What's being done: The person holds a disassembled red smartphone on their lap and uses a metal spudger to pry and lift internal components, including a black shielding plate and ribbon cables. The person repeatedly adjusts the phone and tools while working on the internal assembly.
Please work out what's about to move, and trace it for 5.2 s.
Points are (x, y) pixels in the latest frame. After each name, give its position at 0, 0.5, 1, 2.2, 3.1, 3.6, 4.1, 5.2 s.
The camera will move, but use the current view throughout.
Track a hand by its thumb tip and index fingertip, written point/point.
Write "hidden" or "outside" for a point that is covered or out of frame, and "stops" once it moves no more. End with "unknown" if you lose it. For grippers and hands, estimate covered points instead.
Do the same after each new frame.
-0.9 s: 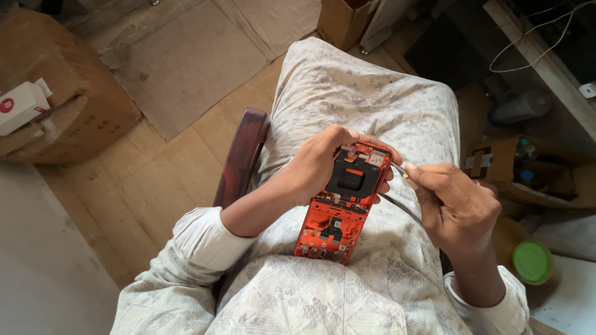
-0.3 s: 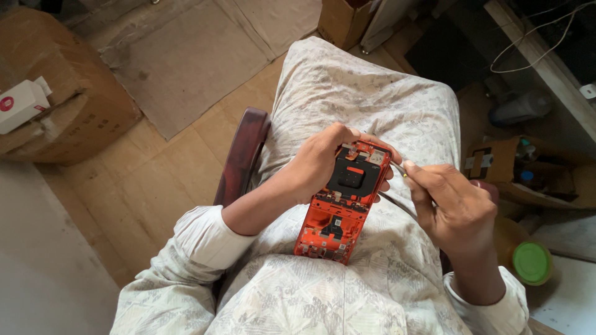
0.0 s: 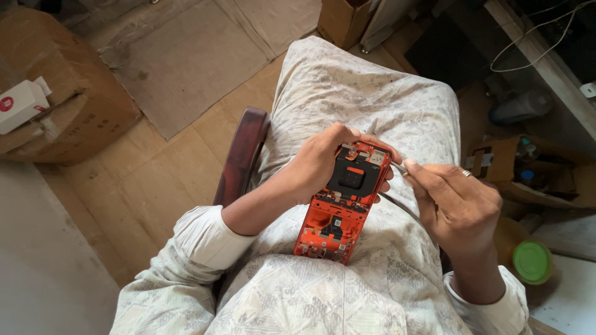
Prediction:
left hand: (351, 135)/(389, 158) (356, 132)/(392, 157) (357, 130)/(395, 157) (354, 131)/(398, 152) stops
right hand: (406, 172)/(410, 161) (401, 175)/(408, 158) (404, 174)/(417, 167) (413, 174)/(421, 166) (407, 173)/(417, 165) (407, 173)/(415, 162) (406, 173)/(415, 164) (401, 181)/(414, 176)

